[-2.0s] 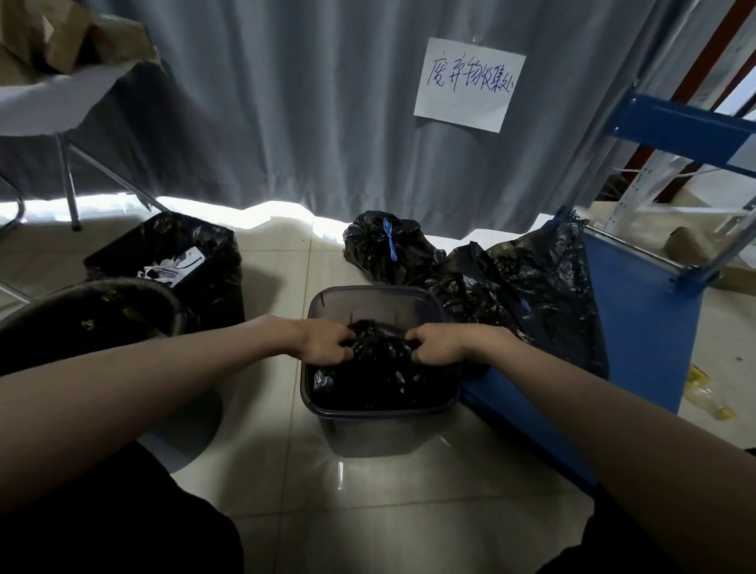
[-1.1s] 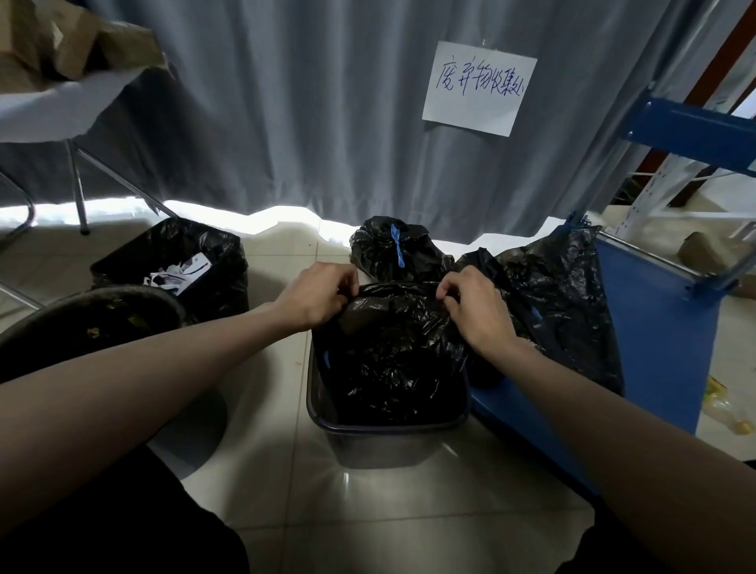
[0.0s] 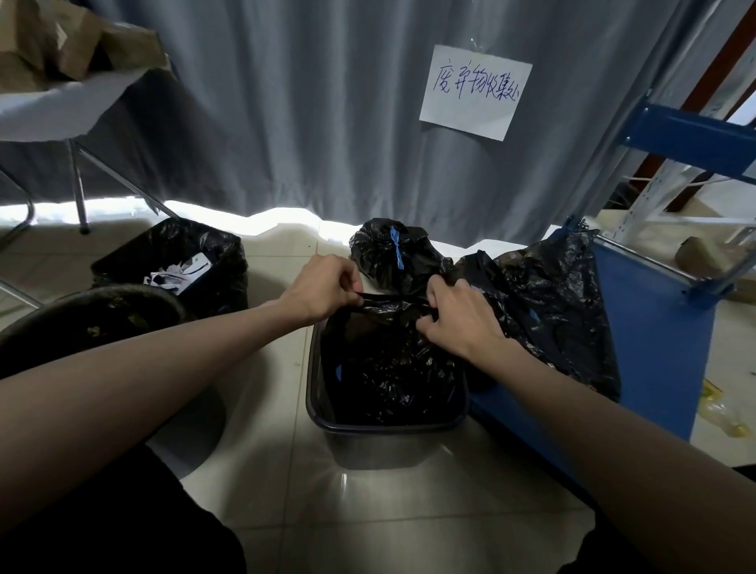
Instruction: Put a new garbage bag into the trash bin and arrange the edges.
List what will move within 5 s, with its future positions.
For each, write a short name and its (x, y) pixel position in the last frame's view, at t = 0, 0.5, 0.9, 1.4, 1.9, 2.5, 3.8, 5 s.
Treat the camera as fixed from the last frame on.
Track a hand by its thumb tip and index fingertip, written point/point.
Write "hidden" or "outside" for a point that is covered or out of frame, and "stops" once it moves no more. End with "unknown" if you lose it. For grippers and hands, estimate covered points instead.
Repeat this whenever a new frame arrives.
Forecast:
left hand: (360, 305)/(358, 295) (367, 289)/(367, 286) (374, 269)/(372, 265) (341, 286)/(350, 279) (351, 285)/(364, 280) (339, 296)/(337, 290) (429, 367)/(421, 365) (399, 437)/(407, 431)
right hand: (425, 315)/(435, 306) (407, 287)/(420, 297) (400, 287)/(411, 291) (429, 313)/(445, 299) (458, 301)/(446, 295) (457, 327)/(457, 332) (469, 344)/(474, 336) (492, 404)/(461, 407)

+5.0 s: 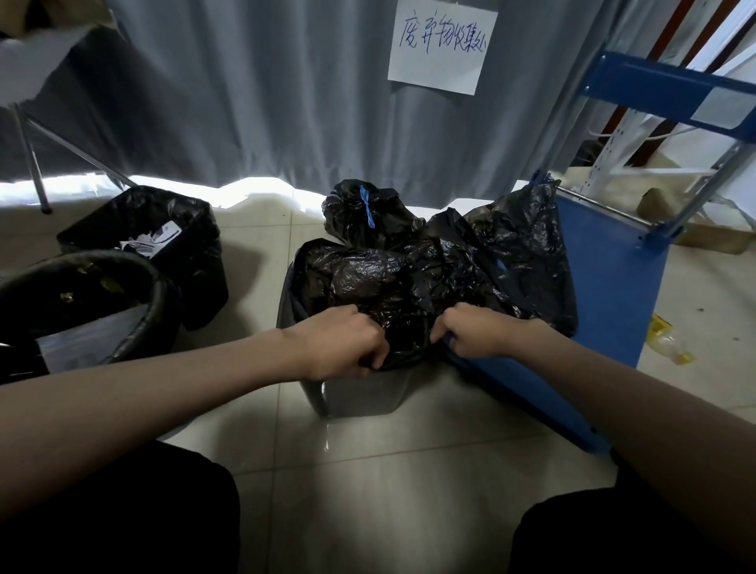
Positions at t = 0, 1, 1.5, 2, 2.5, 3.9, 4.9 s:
empty black garbage bag: (364, 298) (367, 310) (359, 312) (358, 315) (355, 313) (357, 329) (372, 336)
left hand: (369, 368)/(377, 364) (300, 370)/(311, 357) (299, 367)/(286, 371) (303, 385)/(265, 373) (293, 315)/(268, 321) (299, 261)/(298, 266) (321, 281)/(320, 275)
right hand: (456, 339)/(430, 345) (432, 367)/(436, 345) (424, 366)/(428, 345) (414, 373)/(425, 349) (409, 370)/(415, 350) (342, 251)/(337, 257) (391, 267)/(403, 264)

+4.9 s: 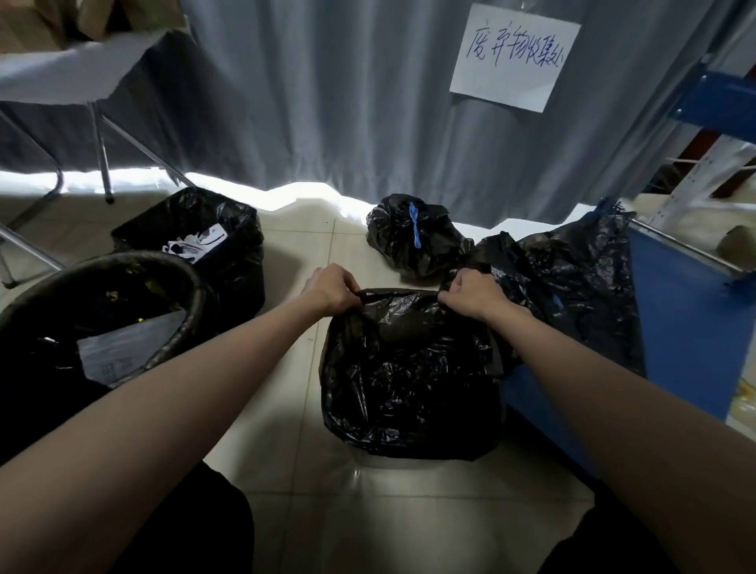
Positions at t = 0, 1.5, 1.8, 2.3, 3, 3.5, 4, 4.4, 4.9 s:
gray rectangular trash bin: (411, 393) (411, 393) (411, 393) (403, 385) (401, 377) (387, 376) stops
empty black garbage bag: (410, 369) (403, 372) (407, 371) (410, 338) (404, 332) (389, 325) (386, 332) stops
left hand: (362, 304)/(362, 297) (365, 416)/(362, 378) (402, 407)/(365, 388) (417, 408)/(411, 393) (404, 400)/(412, 392) (378, 388)/(385, 357) (324, 375)/(317, 380) (311, 373)/(311, 374) (317, 381)/(315, 385)
right hand: (438, 296)/(452, 295) (437, 384)/(448, 383) (448, 389)/(463, 382) (472, 375)/(493, 389) (462, 434)/(468, 431) (397, 401)/(403, 387) (425, 389)/(420, 385) (423, 393)/(421, 386) (434, 396)/(431, 385)

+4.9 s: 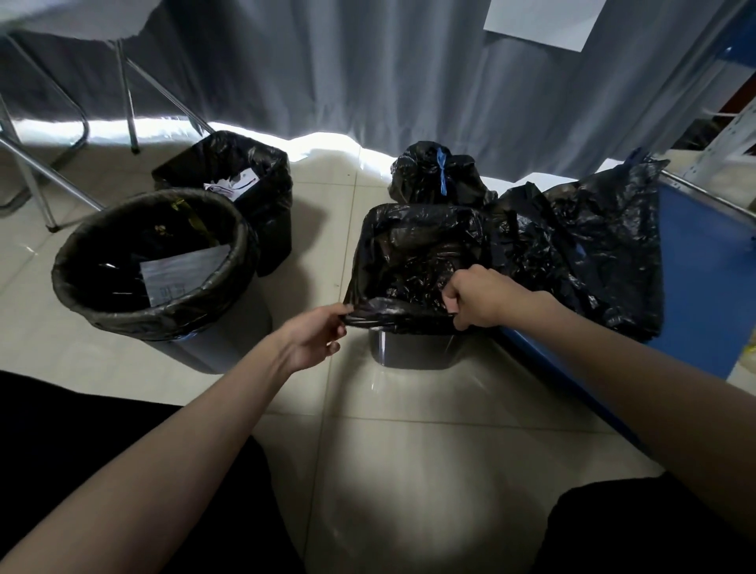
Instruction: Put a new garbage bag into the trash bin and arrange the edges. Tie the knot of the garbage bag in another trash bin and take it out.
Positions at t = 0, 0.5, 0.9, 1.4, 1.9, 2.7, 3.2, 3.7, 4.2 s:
gray rectangular trash bin: (418, 299) (418, 300) (421, 296) (404, 284) (363, 251) (350, 208) (335, 175) (329, 164) (329, 163)
empty black garbage bag: (417, 267) (415, 271) (418, 266) (402, 254) (361, 220) (348, 178) (332, 147) (327, 135) (326, 136)
round gray trash bin: (165, 282) (165, 282) (165, 282) (165, 282) (165, 282) (165, 282) (165, 282) (165, 282) (186, 287)
black drawstring bag with trash: (155, 264) (155, 264) (155, 264) (155, 264) (155, 264) (155, 264) (155, 264) (155, 264) (176, 265)
left hand: (352, 310)/(351, 313) (357, 317)/(354, 320) (375, 260)/(361, 258) (376, 280)/(362, 256) (355, 300)/(329, 248) (338, 236)/(311, 193) (327, 200)/(301, 156) (301, 180)/(284, 140) (141, 223)/(118, 198)
right hand: (462, 323)/(459, 313) (466, 333)/(463, 321) (463, 324)/(468, 314) (451, 292)/(464, 282) (407, 263)/(407, 246) (374, 240)/(376, 189) (358, 206)/(358, 149) (335, 192)/(334, 151) (231, 229)/(234, 205)

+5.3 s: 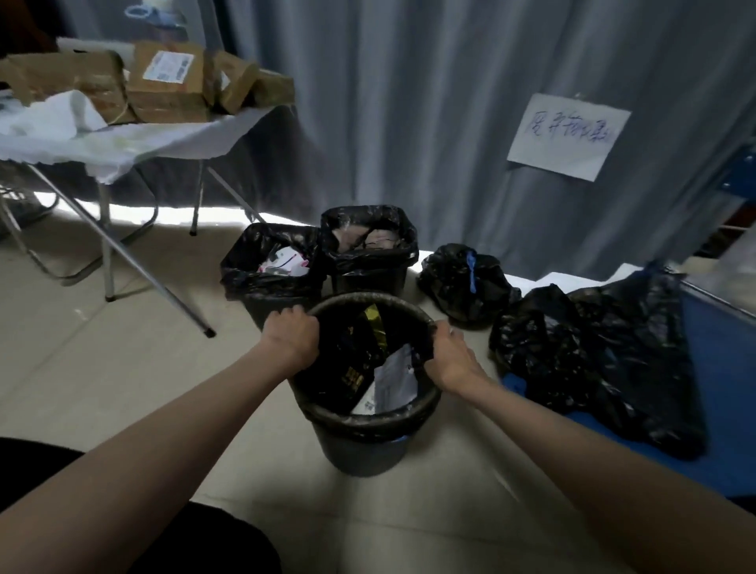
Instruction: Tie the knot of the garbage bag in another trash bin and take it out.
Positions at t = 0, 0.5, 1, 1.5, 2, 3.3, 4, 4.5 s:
round gray trash bin: (365, 385) (473, 406) (477, 399) stops
black drawstring bag with trash: (365, 365) (466, 390) stops
left hand: (309, 333)/(304, 322) (424, 345)/(410, 328) (437, 322)/(436, 316) (446, 317)/(437, 309) (498, 333)/(513, 311) (492, 320)/(488, 311) (457, 303)/(461, 301) (432, 299)/(431, 298)
right hand: (430, 362)/(433, 331) (549, 372)/(540, 354) (547, 356)/(536, 365) (550, 328)/(545, 343) (517, 330)/(530, 339) (556, 341)/(549, 331) (566, 337)/(567, 328) (555, 377)/(580, 368)

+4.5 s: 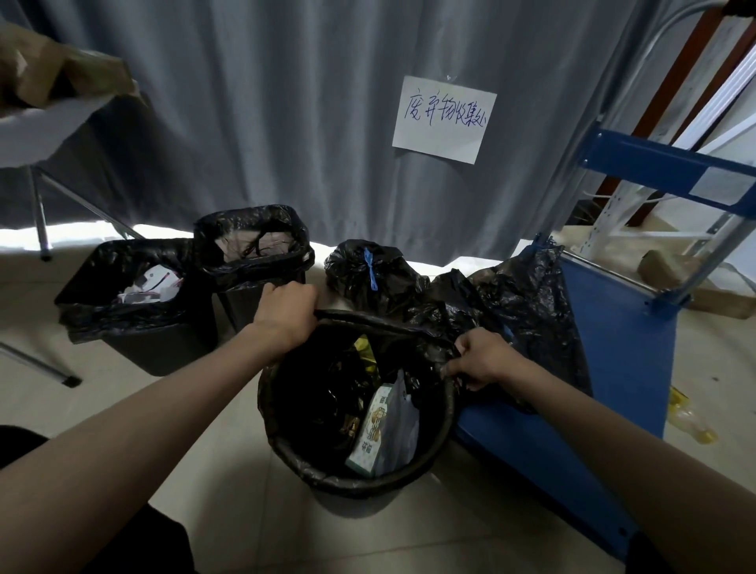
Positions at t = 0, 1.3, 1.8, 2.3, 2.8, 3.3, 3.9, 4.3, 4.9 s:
black drawstring bag with trash: (358, 401) (357, 369) (357, 355) (361, 352) (355, 359) (360, 364) (356, 363) (349, 361) (343, 364)
left hand: (314, 309)/(313, 307) (415, 446)/(391, 429) (429, 389)/(406, 390) (402, 388)/(397, 373) (383, 371)/(384, 372) (359, 391)/(360, 395) (337, 388)/(341, 363) (310, 379)/(325, 369) (287, 379)/(295, 372)
right hand: (444, 372)/(464, 359) (439, 373)/(451, 374) (446, 356)/(450, 354) (452, 353)/(458, 345) (395, 389)/(395, 373) (429, 386)/(425, 382) (399, 376)/(426, 389) (388, 391)/(404, 382) (354, 400)/(348, 388)

